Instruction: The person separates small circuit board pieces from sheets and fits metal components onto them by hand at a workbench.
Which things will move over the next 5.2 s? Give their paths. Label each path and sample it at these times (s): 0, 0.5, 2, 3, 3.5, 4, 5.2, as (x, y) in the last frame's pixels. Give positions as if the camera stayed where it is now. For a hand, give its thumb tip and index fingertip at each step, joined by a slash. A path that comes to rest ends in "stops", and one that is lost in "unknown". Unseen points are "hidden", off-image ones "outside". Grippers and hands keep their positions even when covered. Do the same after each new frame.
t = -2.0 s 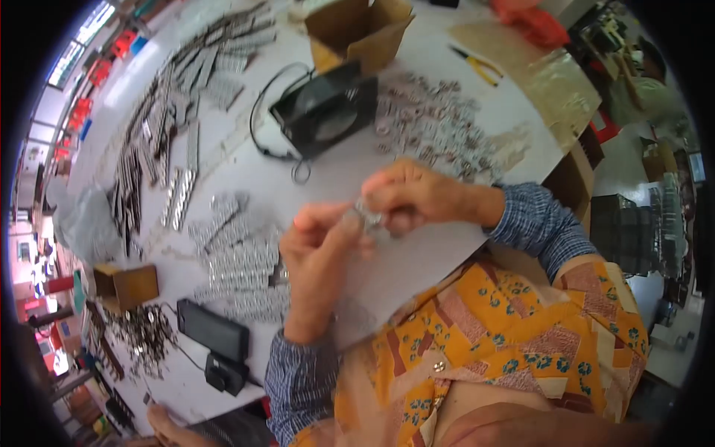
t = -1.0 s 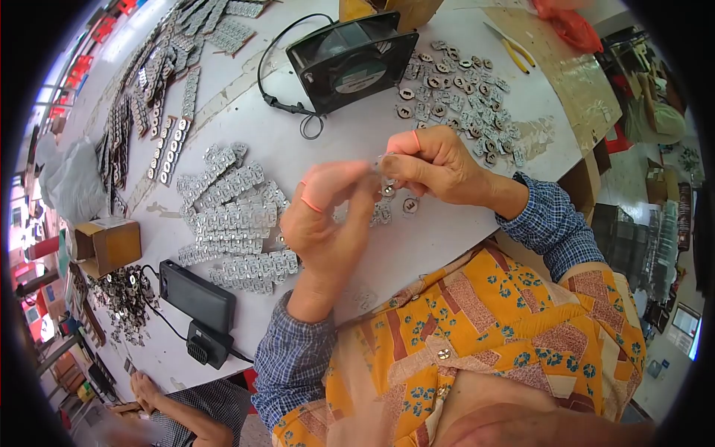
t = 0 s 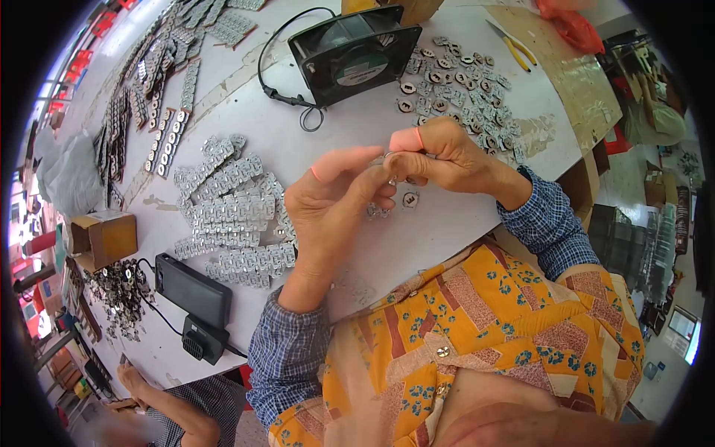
silver circuit board strip: hidden hidden hidden hidden hidden (361, 206) (398, 160)
left hand: (379, 171)/(378, 149) (372, 171)/(376, 148) (380, 176)/(352, 139) (373, 179)/(351, 146) (362, 175)/(361, 152) (344, 217)/(348, 193) (408, 169)/(401, 135)
right hand: (392, 167)/(397, 175) (390, 155)/(396, 176) (394, 137)/(407, 170) (380, 147)/(393, 171) (393, 121)/(413, 130) (399, 152)/(409, 145) (408, 141)/(419, 157)

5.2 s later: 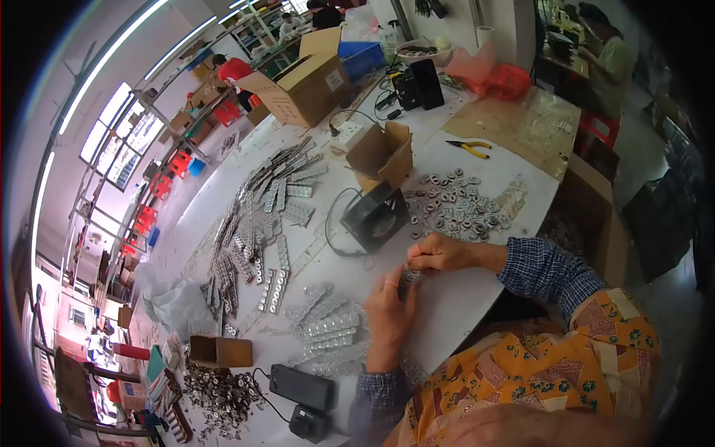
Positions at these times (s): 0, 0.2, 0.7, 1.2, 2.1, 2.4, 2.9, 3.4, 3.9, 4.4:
silver circuit board strip: (408, 278) (408, 278) (410, 276) (410, 272) (399, 270) (402, 248) (399, 252) (411, 274) (414, 286) (416, 277)
left hand: (415, 281)/(402, 265) (412, 283)/(401, 269) (410, 280)/(402, 261) (414, 280)/(404, 260) (405, 285)/(380, 264) (456, 311)/(448, 272) (431, 334)/(416, 299) (422, 287)/(400, 265) (417, 288)/(415, 284) (408, 282)/(413, 282)
right hand: (410, 266)/(422, 272) (407, 267)/(418, 273) (409, 267)/(416, 269) (413, 262)/(423, 272) (412, 259)/(426, 260) (417, 240)/(428, 246) (417, 244)/(431, 247) (421, 257)/(434, 269) (420, 276)/(433, 278) (414, 264)/(424, 277)

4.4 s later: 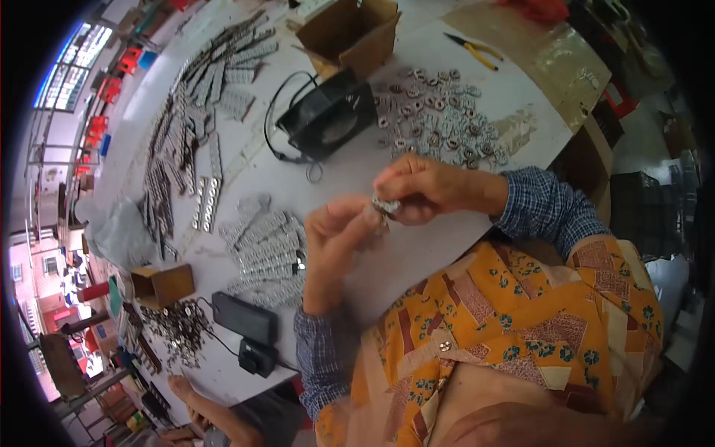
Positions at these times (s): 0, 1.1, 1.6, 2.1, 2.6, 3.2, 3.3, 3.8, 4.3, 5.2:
silver circuit board strip: (384, 207) (360, 178) (362, 185) (364, 191) (369, 214) (371, 197) (364, 180) (360, 184) (361, 183) (365, 190)
left hand: (373, 212)/(379, 211) (341, 195)/(332, 176) (339, 191)/(334, 176) (366, 199)/(361, 191) (372, 219)/(372, 215) (360, 207)/(359, 203) (353, 204)/(350, 194) (353, 199)/(345, 187) (352, 199)/(343, 187) (358, 198)/(357, 179)
right hand: (385, 190)/(396, 210) (358, 176)/(377, 186) (365, 174)/(385, 180) (377, 179)/(397, 177) (381, 209)/(401, 211) (369, 185)/(387, 198) (364, 171)/(381, 187) (361, 180)/(382, 191) (360, 178)/(379, 190) (369, 183)/(387, 190)

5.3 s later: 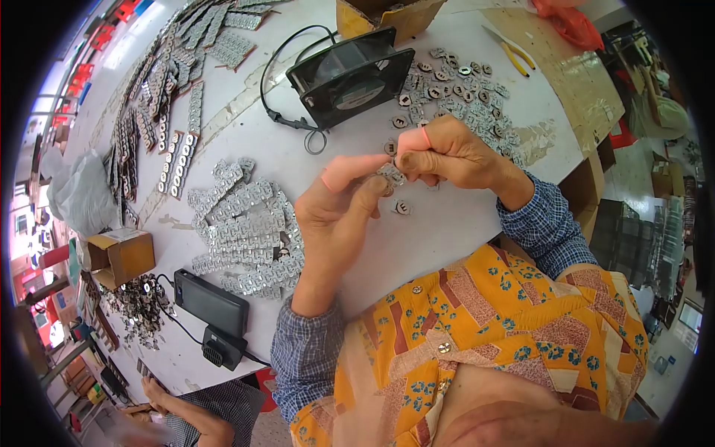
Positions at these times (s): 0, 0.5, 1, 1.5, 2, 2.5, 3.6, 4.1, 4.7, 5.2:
silver circuit board strip: (390, 173) (385, 169) (381, 164) (386, 160) (379, 155) hidden hidden (387, 157) (381, 165) (380, 164)
left hand: (381, 180)/(381, 158) (378, 182)/(373, 172) (371, 177)/(368, 165) (368, 176)/(369, 158) (365, 174)/(360, 156) (364, 171)/(367, 152) (379, 177)/(375, 169) (369, 173)/(370, 150) (367, 175)/(357, 159) (367, 171)/(368, 155)
right hand: (401, 164)/(414, 177) (403, 183)/(413, 176) (391, 144)/(399, 167) (393, 154)/(407, 174) (386, 152)/(402, 174) (396, 162)/(404, 170) (394, 181)/(401, 172) (392, 146)/(404, 169) (385, 156)/(396, 176) (389, 162)/(405, 165)

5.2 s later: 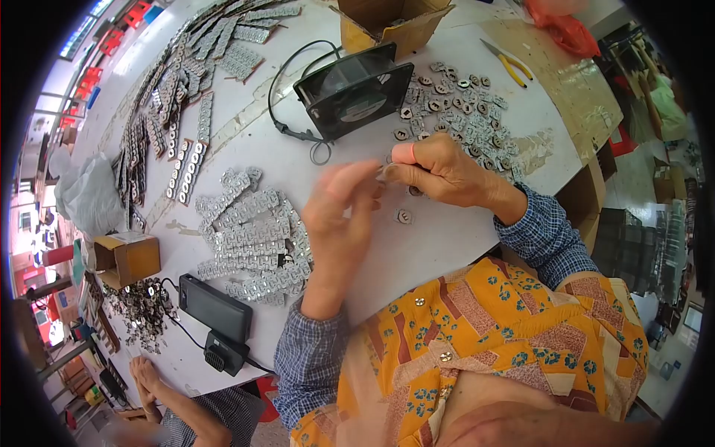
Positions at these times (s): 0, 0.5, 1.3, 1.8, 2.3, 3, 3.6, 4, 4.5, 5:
short silver circuit board strip: hidden hidden hidden hidden hidden hidden hidden hidden (322, 270) (344, 245)
left hand: (370, 180)/(371, 165) (374, 186)/(372, 171) (370, 185)/(368, 169) (371, 184)/(367, 173) (382, 185)/(381, 166) (382, 186)/(361, 162) (388, 189)/(371, 165) (388, 191)/(377, 168) (303, 288)/(298, 276) (331, 268)/(328, 255)
right hand: (391, 171)/(406, 175) (393, 188)/(403, 183) (390, 173)/(401, 190) (391, 174)/(404, 180) (393, 185)/(401, 189) (392, 157)/(405, 184) (395, 152)/(401, 172) (390, 159)/(399, 177) (358, 251)/(358, 246) (374, 172)/(385, 164)

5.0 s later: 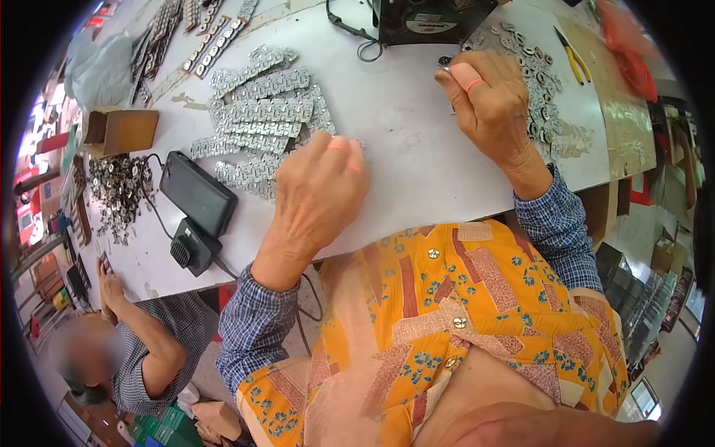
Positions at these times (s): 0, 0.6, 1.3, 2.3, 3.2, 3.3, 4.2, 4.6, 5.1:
short silver circuit board strip: (394, 132) (462, 95) (472, 92) (462, 82) (470, 94) (469, 91) hidden hidden hidden
silver circuit board strip: (339, 195) (339, 195) (339, 195) (339, 195) (339, 195) (339, 195) (339, 195) (339, 181) (383, 166)
left hand: (353, 170)/(358, 150) (425, 117)/(421, 90) (433, 94)/(440, 82) (434, 89)/(432, 73) (438, 93)/(444, 84) (439, 93)/(441, 79) (386, 186)/(417, 161) (385, 184)/(408, 162) (393, 156)/(400, 145)
right hand: (441, 78)/(456, 76) (464, 92)/(468, 126) (480, 84)/(465, 111) (460, 81)/(466, 107) (465, 81)/(458, 113) (465, 80)/(459, 111) (433, 132)/(446, 129) (488, 83)/(502, 91) (481, 58)/(492, 66)

